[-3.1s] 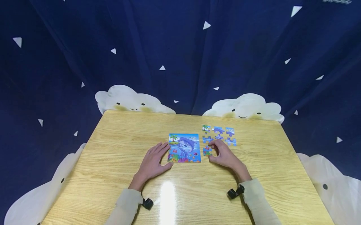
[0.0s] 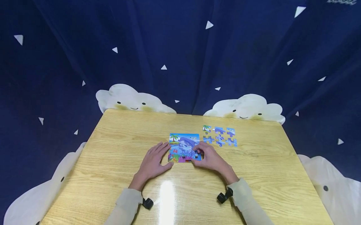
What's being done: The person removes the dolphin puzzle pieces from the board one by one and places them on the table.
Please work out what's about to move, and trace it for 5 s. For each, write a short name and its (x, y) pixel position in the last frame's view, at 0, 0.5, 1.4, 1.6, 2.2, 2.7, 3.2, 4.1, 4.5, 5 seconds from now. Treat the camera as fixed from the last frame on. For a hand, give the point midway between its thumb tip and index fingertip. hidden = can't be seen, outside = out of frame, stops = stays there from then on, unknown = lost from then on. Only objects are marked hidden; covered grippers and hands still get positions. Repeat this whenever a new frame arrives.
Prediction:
blue and purple puzzle piece with pink coral: (193, 156) (198, 154) (211, 153) (215, 153) (221, 153) stops
right hand: (194, 157) (203, 155) (215, 156) (217, 156) (224, 155) (225, 156) (225, 155) (225, 155) (226, 154) (218, 154)

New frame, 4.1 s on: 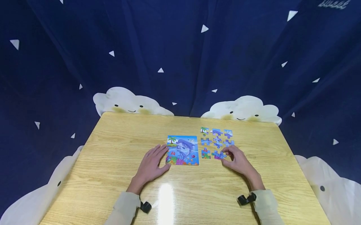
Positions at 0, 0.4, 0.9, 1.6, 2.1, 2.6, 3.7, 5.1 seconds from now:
blue corner puzzle piece with red fish: (193, 160) (193, 160) (193, 160) (193, 160) (191, 159) (188, 159) (182, 160) (181, 163)
right hand: (223, 156) (223, 155) (216, 155) (193, 159) (188, 157) (185, 159) (181, 159) (182, 164)

